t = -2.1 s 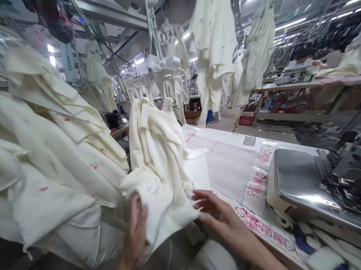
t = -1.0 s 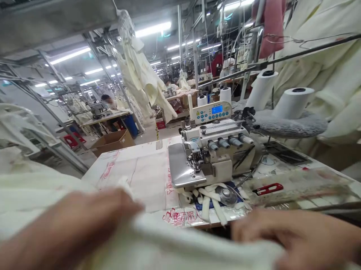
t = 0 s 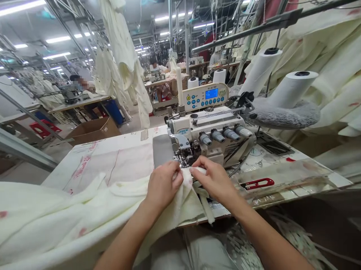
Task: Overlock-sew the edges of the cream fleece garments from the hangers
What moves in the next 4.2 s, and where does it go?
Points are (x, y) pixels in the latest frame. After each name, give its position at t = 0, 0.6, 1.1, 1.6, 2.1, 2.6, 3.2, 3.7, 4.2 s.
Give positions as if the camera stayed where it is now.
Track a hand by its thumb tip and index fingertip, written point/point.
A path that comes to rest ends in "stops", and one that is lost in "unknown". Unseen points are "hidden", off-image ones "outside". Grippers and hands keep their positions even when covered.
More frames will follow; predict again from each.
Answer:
cream fleece garment: (102, 221) (100, 218) (97, 219) (86, 221) (94, 220) (96, 215) (99, 221) (95, 220) (99, 219)
left hand: (178, 172)/(178, 177) (177, 167)/(177, 171) (174, 210)/(181, 202) (174, 207)/(183, 202) (204, 216)/(207, 207) (191, 184)/(192, 171) (193, 219)/(200, 206) (197, 222)/(205, 214) (184, 211)/(193, 195)
right hand: (192, 169)/(194, 171) (194, 165)/(194, 166) (194, 190)/(191, 188) (197, 193)/(190, 195) (197, 183)/(193, 194) (197, 184)/(194, 178) (199, 217)/(197, 207) (206, 220)/(200, 228) (212, 210)/(205, 210)

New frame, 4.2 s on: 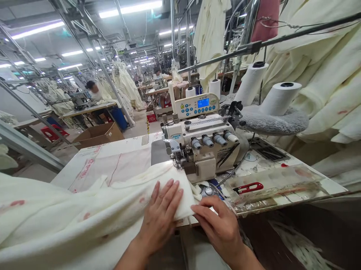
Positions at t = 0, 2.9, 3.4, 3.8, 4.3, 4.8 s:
cream fleece garment: hidden hidden outside outside hidden (109, 215)

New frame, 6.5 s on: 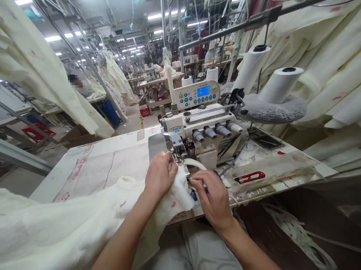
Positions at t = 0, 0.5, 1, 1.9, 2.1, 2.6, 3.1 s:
cream fleece garment: (93, 225) (101, 220) (102, 215) (98, 228) (97, 228) (93, 224) (98, 215)
left hand: (171, 162)/(173, 165) (172, 165)/(170, 169) (171, 162)/(171, 163) (189, 209)/(196, 198) (194, 209)/(200, 203) (167, 159)/(164, 156) (162, 147)/(159, 147)
right hand: (193, 177)/(192, 182) (189, 178)/(194, 189) (189, 175)/(195, 186) (200, 207)/(193, 210) (205, 202)/(197, 195) (202, 192)/(198, 192) (191, 169)/(187, 169)

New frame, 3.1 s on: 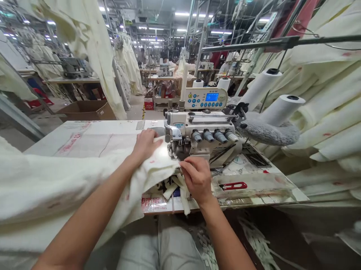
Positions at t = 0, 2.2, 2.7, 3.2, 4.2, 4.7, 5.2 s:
cream fleece garment: (85, 187) (94, 19) stops
cream fleece garment: hidden hidden outside outside (69, 190) (75, 182) (87, 179)

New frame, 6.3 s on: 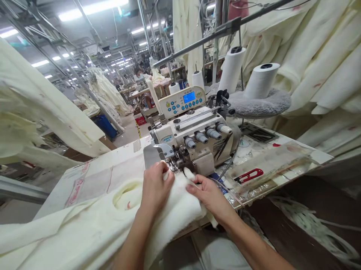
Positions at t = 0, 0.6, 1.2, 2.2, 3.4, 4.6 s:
cream fleece garment: (102, 229) (95, 248) (91, 253) (101, 237) outside outside
left hand: (168, 172)/(167, 175) (176, 218)/(183, 214) (186, 237)/(195, 223) (158, 160)/(157, 160) (196, 212)/(191, 204) outside
right hand: (186, 187)/(189, 186) (194, 217)/(192, 218) (203, 227)/(194, 218) (188, 186)/(182, 186) (203, 185)/(194, 182) outside

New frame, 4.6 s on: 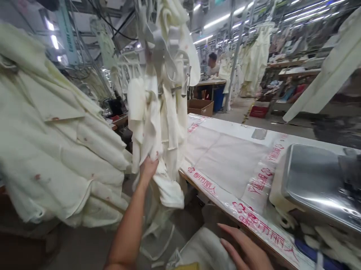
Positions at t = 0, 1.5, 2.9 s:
cream fleece garment: (161, 146) (213, 163) (231, 175)
left hand: (157, 157)/(153, 152) outside (360, 208)/outside
right hand: (223, 243)/(218, 226) outside outside/(354, 260)

